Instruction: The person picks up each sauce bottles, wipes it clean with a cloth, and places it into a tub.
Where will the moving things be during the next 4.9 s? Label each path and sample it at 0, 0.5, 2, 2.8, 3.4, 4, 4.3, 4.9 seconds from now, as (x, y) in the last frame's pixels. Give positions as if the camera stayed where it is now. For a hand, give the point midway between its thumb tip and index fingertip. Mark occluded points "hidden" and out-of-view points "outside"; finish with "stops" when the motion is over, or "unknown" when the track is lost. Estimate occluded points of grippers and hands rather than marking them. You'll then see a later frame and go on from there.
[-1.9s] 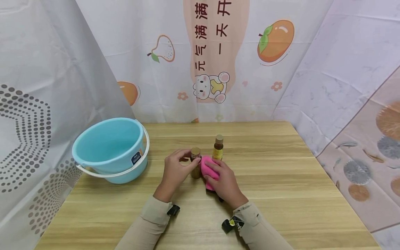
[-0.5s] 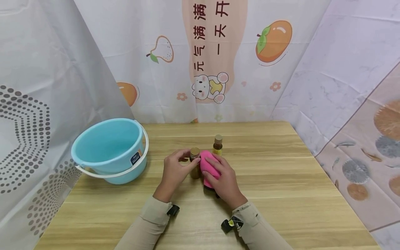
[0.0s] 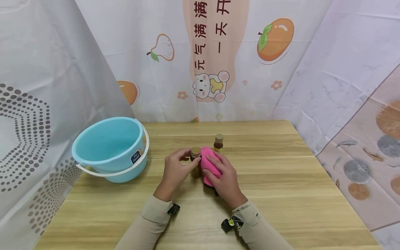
small brown sauce bottle with gold cap: (196, 164) (196, 164) (196, 163) (195, 162) (196, 161) (200, 156) stops
pink cloth: (210, 165) (210, 168) (210, 169) (209, 163) (211, 163) (214, 156) (214, 155) (213, 159)
left hand: (195, 155) (196, 155) (195, 154) (195, 156) (198, 153) (201, 149) stops
right hand: (203, 164) (203, 167) (203, 168) (202, 162) (204, 161) (208, 155) (207, 152) (207, 157)

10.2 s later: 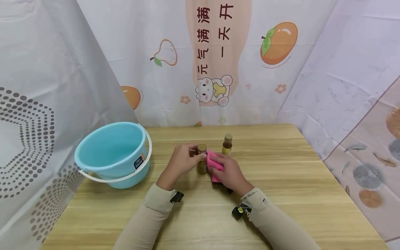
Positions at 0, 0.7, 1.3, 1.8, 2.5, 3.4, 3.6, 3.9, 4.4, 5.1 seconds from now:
right hand: (208, 163) (208, 164) (210, 155) (209, 157) (208, 164) (210, 157) (210, 155) (210, 156) (209, 161) (209, 164)

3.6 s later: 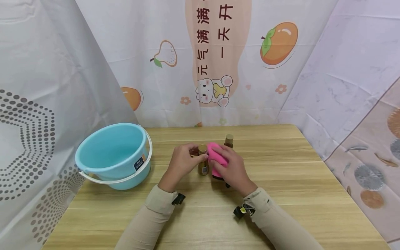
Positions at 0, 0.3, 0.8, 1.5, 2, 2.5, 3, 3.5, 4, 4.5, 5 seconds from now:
right hand: (211, 156) (210, 156) (209, 162) (209, 164) (210, 160) (210, 156) (210, 162) (209, 165) (210, 161) (211, 156) (211, 160)

